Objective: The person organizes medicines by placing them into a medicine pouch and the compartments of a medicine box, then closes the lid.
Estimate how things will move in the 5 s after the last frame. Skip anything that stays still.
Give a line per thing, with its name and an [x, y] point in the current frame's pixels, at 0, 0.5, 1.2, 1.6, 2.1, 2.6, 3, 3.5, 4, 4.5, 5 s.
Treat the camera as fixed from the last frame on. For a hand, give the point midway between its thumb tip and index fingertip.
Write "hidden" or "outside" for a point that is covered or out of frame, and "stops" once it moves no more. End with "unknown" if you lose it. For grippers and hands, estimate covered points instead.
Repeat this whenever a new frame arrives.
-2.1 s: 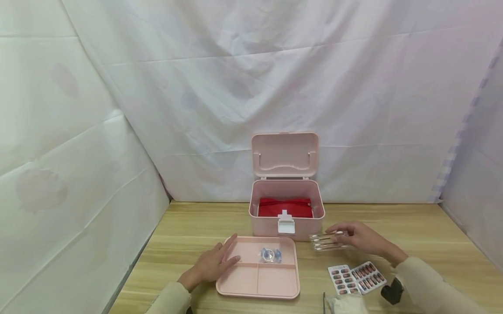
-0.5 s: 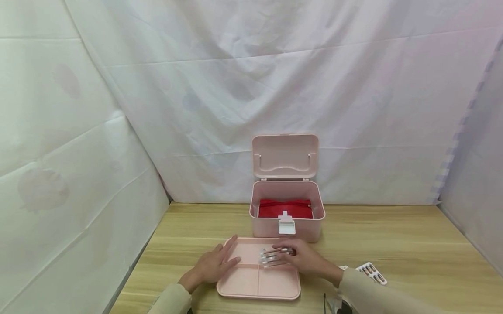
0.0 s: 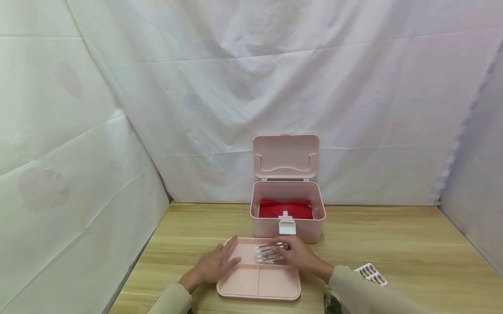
blue tweezers: [325, 304] [325, 304] [325, 304] [325, 304] [325, 304] [325, 304] [325, 304] [325, 304] [324, 306] [313, 292] [312, 281]
right hand: [269, 249] [264, 248] [263, 253] [264, 253] [276, 252] [293, 258] [305, 281] outside outside [311, 292] [314, 280]

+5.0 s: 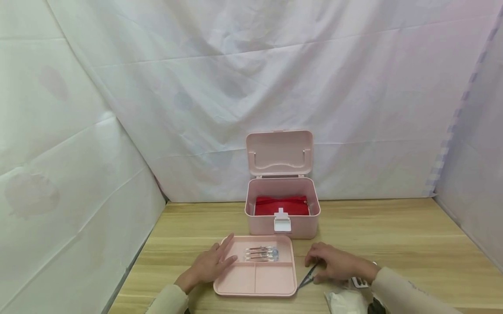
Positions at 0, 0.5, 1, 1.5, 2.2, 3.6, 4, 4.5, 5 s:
blue tweezers: [308, 277] [309, 271] [309, 271] [309, 271] [312, 266] [263, 256] [256, 254] [253, 253] [250, 254]
right hand: [310, 276] [315, 270] [317, 272] [315, 271] [320, 265] [265, 256] [259, 254] [255, 251] [253, 253]

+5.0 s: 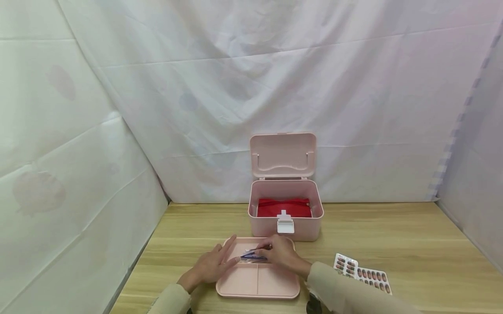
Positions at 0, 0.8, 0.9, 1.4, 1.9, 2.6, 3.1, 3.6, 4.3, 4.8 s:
packet of white gauze: [348, 304] [348, 304] [348, 304] [348, 304] [348, 304] [350, 304] [337, 296] [333, 287] [325, 268] [319, 262]
right hand: [255, 255] [269, 264] [274, 267] [308, 261] [335, 278] [348, 306] [338, 290] [334, 280] [328, 261] [323, 259]

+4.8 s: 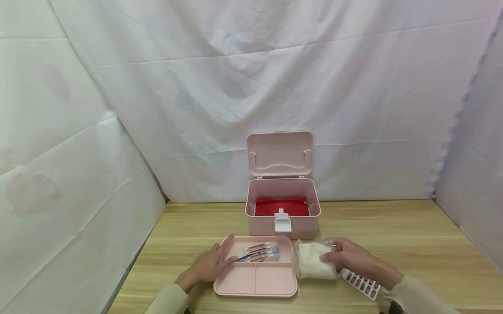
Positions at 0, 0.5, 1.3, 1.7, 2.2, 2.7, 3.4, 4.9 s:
packet of white gauze: [316, 260] [305, 261] [277, 257] [268, 266] [270, 272] stops
right hand: [320, 257] [311, 261] [280, 259] [272, 270] [273, 284] [273, 290] [281, 283] [335, 258]

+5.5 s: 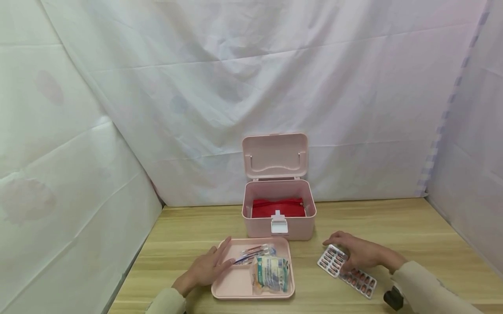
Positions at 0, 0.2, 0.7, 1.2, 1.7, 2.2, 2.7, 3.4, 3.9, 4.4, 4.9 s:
blister pack of capsules: [332, 261] [332, 261] [332, 261] [330, 258] [330, 251] [329, 252] [327, 249] [312, 257] [294, 264] [274, 265] [253, 269]
right hand: [332, 261] [332, 262] [332, 259] [334, 258] [330, 254] [328, 250] [324, 246] [309, 252] [290, 259] [270, 262] [248, 266]

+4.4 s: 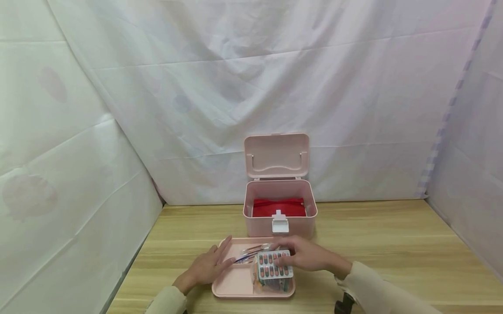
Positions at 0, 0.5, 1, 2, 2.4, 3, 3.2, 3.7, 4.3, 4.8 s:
blister pack of capsules: [276, 264] [255, 268] [243, 270] [236, 273] [236, 275] [235, 278] [235, 281] stops
right hand: [271, 261] [249, 265] [239, 269] [229, 272] [230, 275] [229, 279] stops

